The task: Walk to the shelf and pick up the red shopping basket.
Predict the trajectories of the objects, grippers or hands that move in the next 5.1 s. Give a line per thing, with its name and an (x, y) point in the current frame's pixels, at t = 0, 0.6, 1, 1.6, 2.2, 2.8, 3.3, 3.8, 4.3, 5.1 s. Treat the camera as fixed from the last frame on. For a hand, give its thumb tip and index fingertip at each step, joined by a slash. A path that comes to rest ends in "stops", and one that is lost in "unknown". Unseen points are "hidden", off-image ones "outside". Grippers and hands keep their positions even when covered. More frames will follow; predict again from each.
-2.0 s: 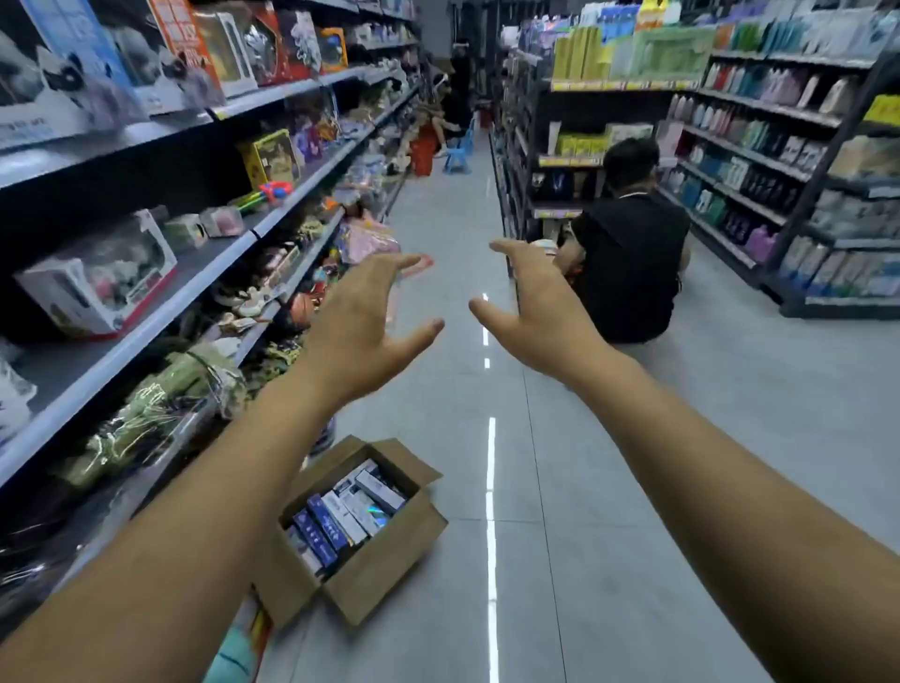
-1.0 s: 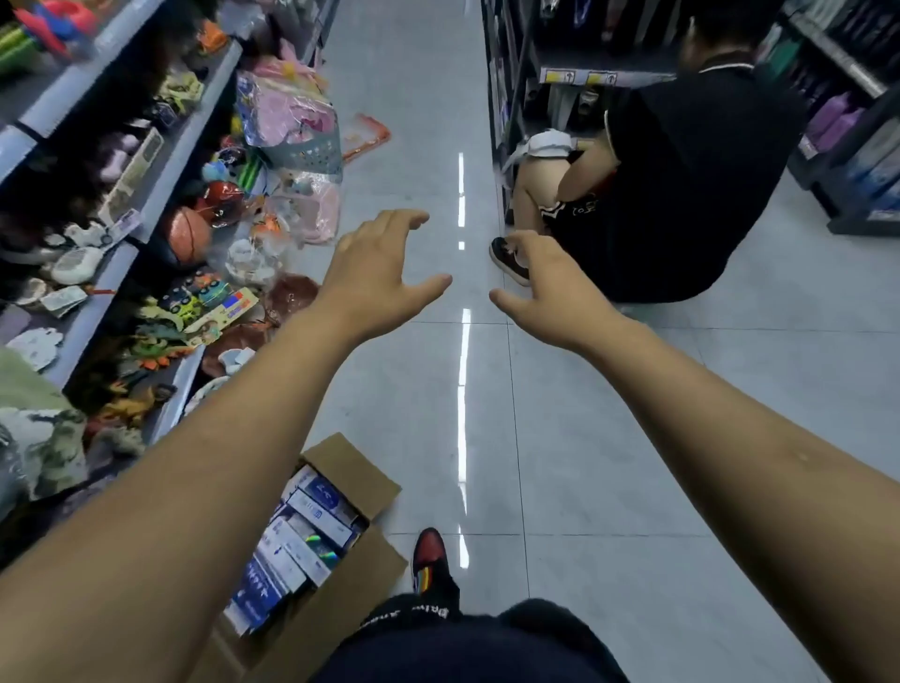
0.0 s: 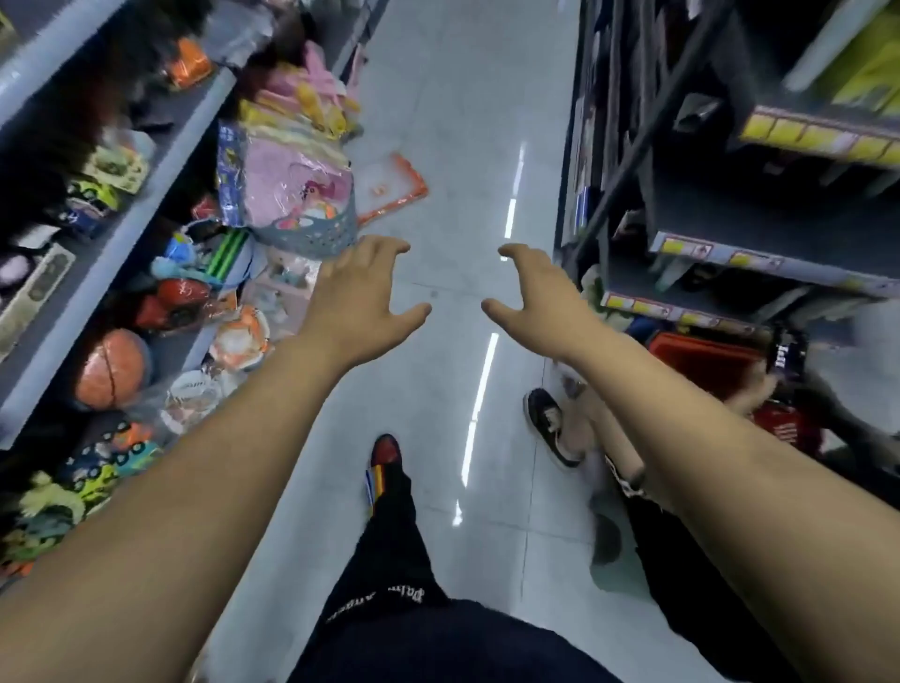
left hand: (427, 305)/(404, 249) (450, 8)/outside outside outside outside outside outside outside outside outside
right hand: (485, 301)/(504, 251) (499, 10)/outside outside outside outside outside outside outside outside outside

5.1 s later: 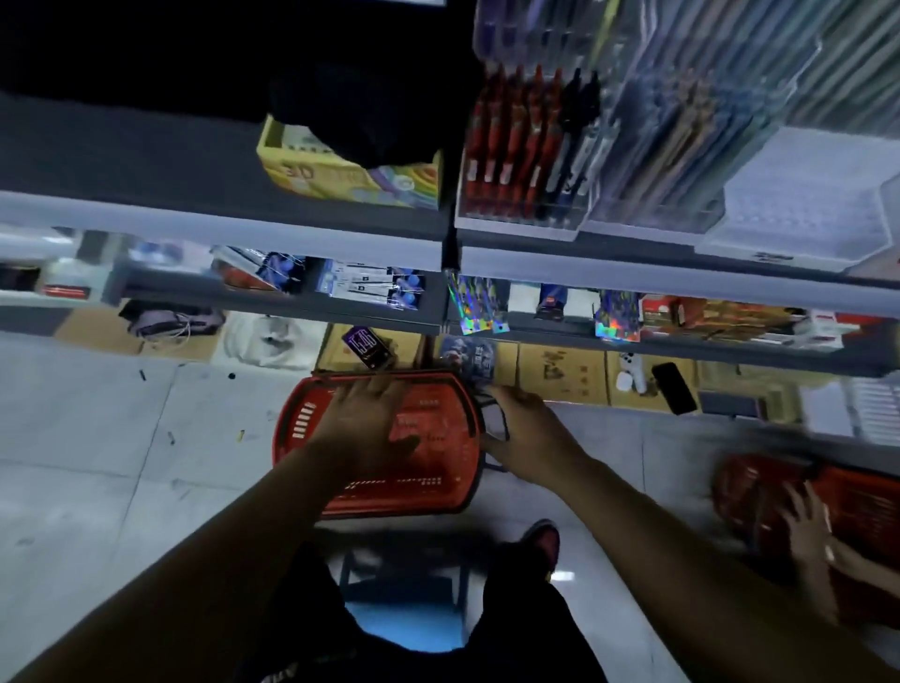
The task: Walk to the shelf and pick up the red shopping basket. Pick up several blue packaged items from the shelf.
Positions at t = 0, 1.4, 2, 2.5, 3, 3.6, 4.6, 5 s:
bunch of blue and white pen packets: (373, 284) (373, 284) (373, 284) (373, 284) (376, 292) (294, 319) (242, 344) (242, 343)
bunch of blue and white pen packets: (260, 266) (260, 266) (260, 266) (260, 266) (260, 266) (260, 266) (246, 254) (248, 251)
left hand: (421, 437)/(411, 372) (373, 451)/(365, 413) (364, 388)/(359, 360) (395, 301)/(390, 272) (391, 334)/(375, 282) (318, 335)/(314, 347) (249, 335)/(239, 331) (249, 335)/(239, 332)
right hand: (476, 434)/(482, 396) (391, 450)/(399, 413) (400, 391)/(404, 359) (394, 333)/(400, 304) (403, 330)/(413, 304) (376, 354)/(385, 323) (263, 277)/(273, 240) (280, 263)/(276, 243)

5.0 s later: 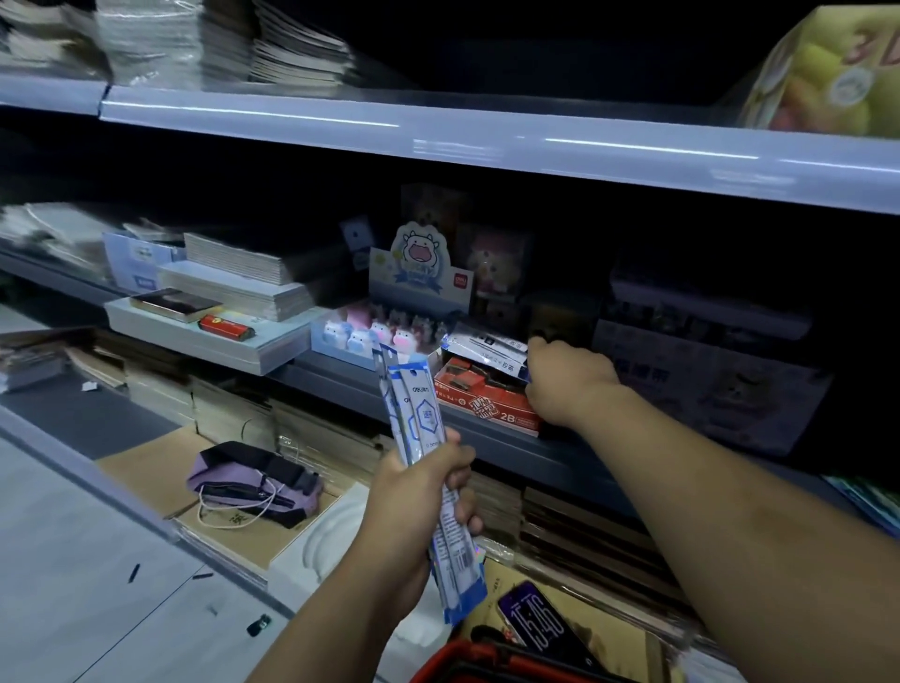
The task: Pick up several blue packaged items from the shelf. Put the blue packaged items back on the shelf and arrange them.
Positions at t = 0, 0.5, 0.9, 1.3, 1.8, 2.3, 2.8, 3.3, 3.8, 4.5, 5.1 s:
bunch of blue and white pen packets: (430, 479) (557, 394) (723, 522) (677, 653) outside outside (699, 554) (746, 574) (666, 461) (764, 460) (729, 460)
bunch of blue and white pen packets: (489, 352) (482, 347) (580, 670) (660, 666) outside outside (680, 544) (726, 564) (654, 457) (756, 458) (723, 459)
left hand: (473, 451)/(456, 439) (587, 450)/(525, 396) (745, 673)/(679, 424) outside/(657, 673) outside outside (719, 566)/(725, 547) (819, 633)/(818, 620) (665, 534)/(635, 483) (735, 484)/(672, 414) (710, 477)/(674, 413)
right hand: (534, 378)/(535, 352) (606, 364)/(601, 326) (619, 565)/(574, 476) (723, 592)/(682, 571) (762, 609)/(737, 600) (796, 641)/(794, 624) (782, 601)/(721, 615) (781, 578)/(693, 579) (789, 546)/(761, 557) (735, 482)/(769, 408) (736, 473)/(729, 425)

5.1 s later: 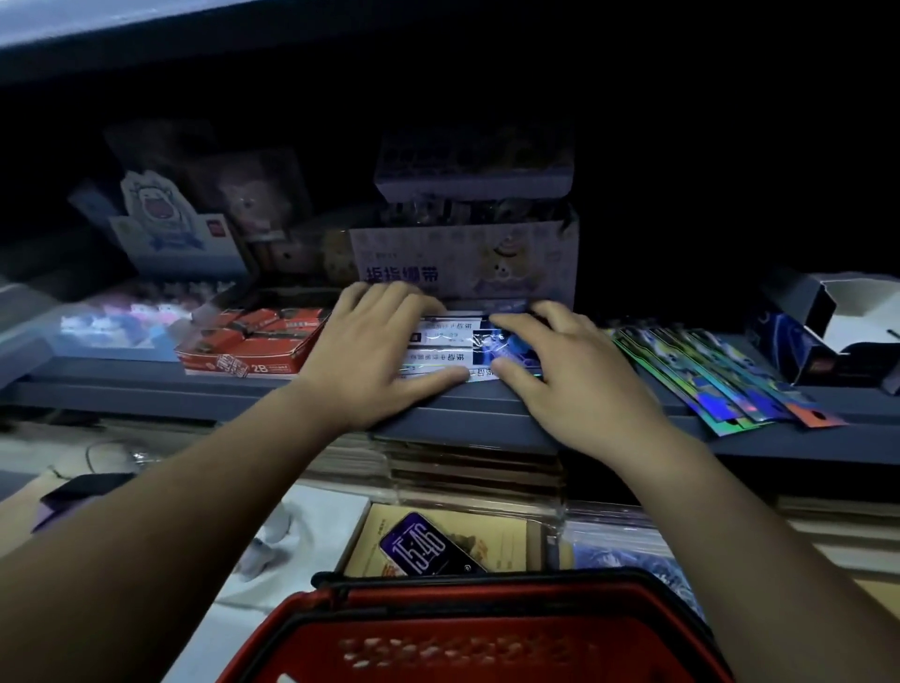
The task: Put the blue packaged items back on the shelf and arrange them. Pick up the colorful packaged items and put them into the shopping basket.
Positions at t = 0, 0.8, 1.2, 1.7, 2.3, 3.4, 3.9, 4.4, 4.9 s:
bunch of blue and white pen packets: (447, 346) (444, 351) (446, 352) (451, 351) (489, 358) stops
bunch of blue and white pen packets: (447, 346) (444, 351) (446, 352) (451, 351) (489, 358) stops
bunch of colorful holographic packets: (717, 377) (717, 377) (717, 377) (717, 377) (717, 377) (675, 364) (752, 363) (886, 284) outside
left hand: (467, 368)/(440, 311) (445, 360)/(433, 322) (443, 344)/(428, 314) (434, 328)/(413, 299) (495, 354)/(466, 313) (661, 430)/(690, 360) (760, 386)/(703, 360) (881, 332)/outside outside
right hand: (496, 356)/(494, 307) (476, 368)/(493, 302) (470, 369)/(495, 300) (477, 362)/(503, 299) (568, 376)/(589, 297) (745, 426)/(712, 392) (809, 360)/(820, 329) outside outside

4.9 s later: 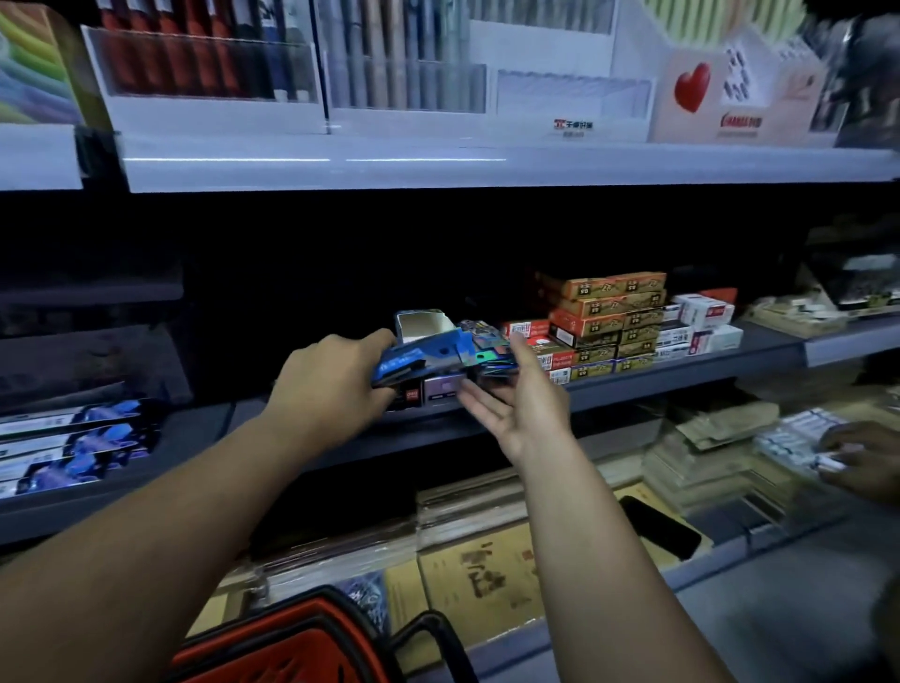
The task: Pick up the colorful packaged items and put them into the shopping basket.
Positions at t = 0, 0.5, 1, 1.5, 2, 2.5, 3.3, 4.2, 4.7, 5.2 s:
bunch of colorful holographic packets: (422, 359) (420, 368) (421, 345) (306, 208) (146, 338) (41, 507) (26, 668) outside outside outside
small bunch of colorful holographic packets: (487, 346) (490, 338) (524, 270) (347, 281) (100, 400) outside outside outside outside outside
left hand: (392, 380)/(388, 344) (397, 382)/(402, 331) (397, 371)/(393, 314) (291, 240)/(215, 158) (90, 359)/(37, 392) outside outside outside outside outside
right hand: (504, 332)/(495, 364) (486, 355)/(492, 357) (532, 293)/(537, 298) (363, 307)/(345, 304) (103, 406)/(101, 420) outside outside outside outside outside

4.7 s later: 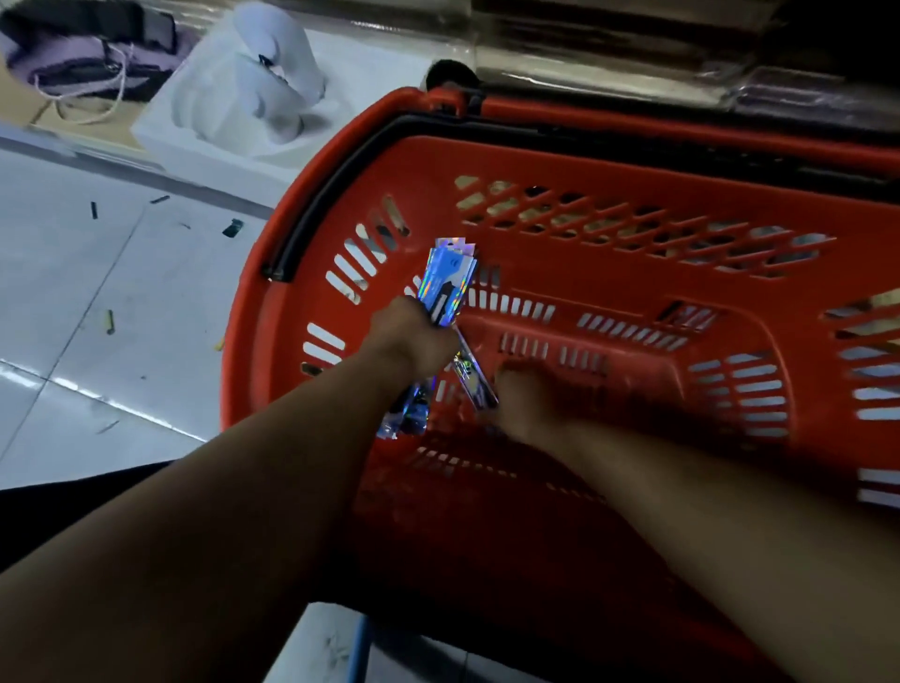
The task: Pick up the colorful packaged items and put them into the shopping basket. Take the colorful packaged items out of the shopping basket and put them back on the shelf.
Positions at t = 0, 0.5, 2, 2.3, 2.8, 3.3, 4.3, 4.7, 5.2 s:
bunch of colorful holographic packets: (433, 327) (429, 347) hidden hidden hidden hidden hidden hidden hidden
small bunch of colorful holographic packets: (433, 327) (429, 347) hidden hidden hidden hidden hidden hidden hidden
single holographic pen packet: (474, 375) (490, 353) hidden hidden hidden hidden hidden hidden hidden
left hand: (444, 337)/(433, 341) (454, 352)/(458, 358) unknown
right hand: (475, 402)/(492, 388) (503, 421)/(515, 414) unknown

